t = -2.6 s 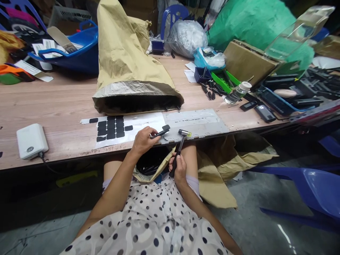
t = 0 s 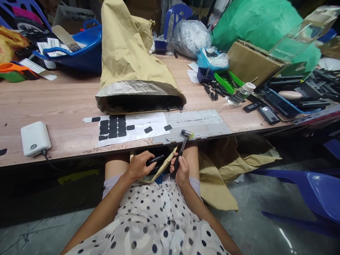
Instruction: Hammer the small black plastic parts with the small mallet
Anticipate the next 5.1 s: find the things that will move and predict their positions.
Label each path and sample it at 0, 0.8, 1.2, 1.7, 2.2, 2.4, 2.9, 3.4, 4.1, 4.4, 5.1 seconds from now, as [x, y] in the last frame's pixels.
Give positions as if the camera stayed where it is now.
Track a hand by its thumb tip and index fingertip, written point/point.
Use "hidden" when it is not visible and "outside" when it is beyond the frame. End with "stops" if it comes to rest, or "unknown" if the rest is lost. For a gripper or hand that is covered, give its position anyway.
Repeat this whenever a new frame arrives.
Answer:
small mallet with yellow tip: [181, 150] [180, 151] [180, 150] [181, 150] [169, 150] [167, 151] [169, 150] [178, 150] stops
slim black plastic part: hidden hidden [127, 112] [159, 134] [157, 136] [156, 135] [158, 136] [160, 135] hidden hidden hidden
left hand: [153, 161]/[154, 160] [133, 109]/[131, 108] [132, 112]/[129, 112] [158, 137]/[158, 134] [158, 138]/[158, 135] [158, 138]/[158, 136] [158, 138]/[158, 136] [159, 136]/[158, 135] [146, 170]/[145, 170] [157, 164]/[148, 167] [138, 105]/[136, 103]
right hand: [179, 155]/[174, 155] [178, 156]/[174, 155] [178, 155]/[173, 155] [178, 156]/[174, 155] [169, 162]/[166, 155] [168, 163]/[166, 154] [170, 162]/[168, 155] [177, 156]/[173, 155] stops

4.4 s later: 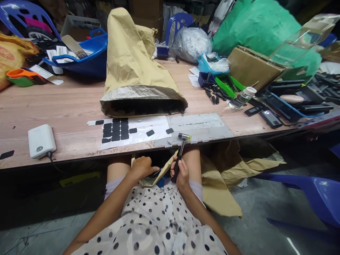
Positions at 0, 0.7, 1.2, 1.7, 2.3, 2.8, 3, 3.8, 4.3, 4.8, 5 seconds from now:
small mallet with yellow tip: [180, 154] [180, 154] [180, 153] [175, 155] [170, 156] [180, 152] stops
left hand: [159, 168]/[150, 170] [140, 108]/[138, 106] [158, 143]/[158, 141] [159, 142]/[161, 139] [159, 142]/[161, 139] [160, 142]/[161, 139] [160, 142]/[161, 139] [150, 169]/[152, 169] [148, 119]/[146, 120] [136, 108]/[134, 110] [148, 125]/[147, 125]

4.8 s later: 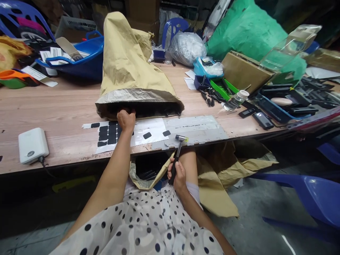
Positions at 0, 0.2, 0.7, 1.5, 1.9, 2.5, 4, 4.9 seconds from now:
small mallet with yellow tip: [177, 155] [177, 155] [177, 155] [169, 157] [176, 154] stops
slim black plastic part: hidden [146, 125] [158, 142] [158, 141] [159, 141] [160, 157] hidden hidden
left hand: [133, 111]/[131, 113] [146, 127]/[144, 127] [156, 144]/[157, 142] [157, 145]/[158, 141] [157, 144]/[158, 142] [161, 159]/[162, 158] [119, 113]/[117, 109] [127, 118]/[128, 116]
right hand: [176, 161]/[171, 160] [176, 161]/[171, 160] [175, 164]/[170, 160] [168, 167]/[167, 161] [174, 164]/[171, 160] [178, 160]/[172, 159] stops

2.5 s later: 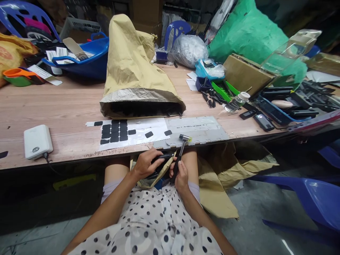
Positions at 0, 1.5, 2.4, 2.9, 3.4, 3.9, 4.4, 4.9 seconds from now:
small mallet with yellow tip: [181, 154] [180, 155] [179, 154] [179, 154] [169, 156] [169, 156] [174, 155] [180, 154]
slim black plastic part: hidden hidden [131, 115] [158, 140] stops
left hand: [162, 158]/[163, 157] [121, 112]/[119, 108] [129, 117]/[130, 116] [157, 142]/[158, 138] [158, 142]/[159, 140] [157, 142]/[160, 140] [158, 142]/[159, 140] [159, 144]/[159, 142]
right hand: [179, 160]/[173, 159] [178, 161]/[173, 160] [177, 159]/[173, 159] [178, 159]/[172, 159] [169, 166]/[167, 160] [168, 167]/[167, 159] unknown

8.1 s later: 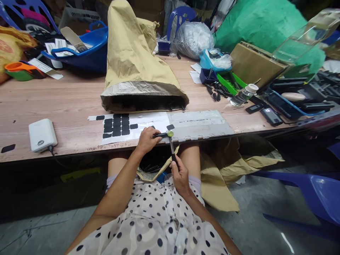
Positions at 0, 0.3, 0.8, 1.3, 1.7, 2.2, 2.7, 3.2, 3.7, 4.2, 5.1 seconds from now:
small mallet with yellow tip: [173, 149] [182, 148] [182, 149] [182, 149] [182, 148] [181, 149] [182, 149] [182, 148] [174, 150] stops
left hand: [159, 138]/[161, 136] [160, 138]/[161, 135] [161, 140]/[161, 138] [154, 163]/[154, 161] [156, 116]/[156, 116] [157, 110]/[156, 109] [159, 136]/[161, 134] stops
right hand: [171, 163]/[171, 154] [180, 157]/[176, 153] [180, 155]/[175, 152] [180, 155]/[175, 153] [180, 155]/[175, 154] [179, 156]/[174, 154] [179, 156]/[175, 153] [180, 155]/[176, 153] [173, 162]/[172, 154] stops

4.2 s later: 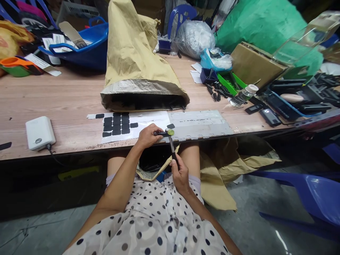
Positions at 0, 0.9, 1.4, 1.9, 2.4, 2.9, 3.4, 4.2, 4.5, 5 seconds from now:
small mallet with yellow tip: [173, 148] [172, 149] [172, 149] [171, 150] [171, 150] [173, 150] [174, 150] [176, 149] [183, 147] [182, 149]

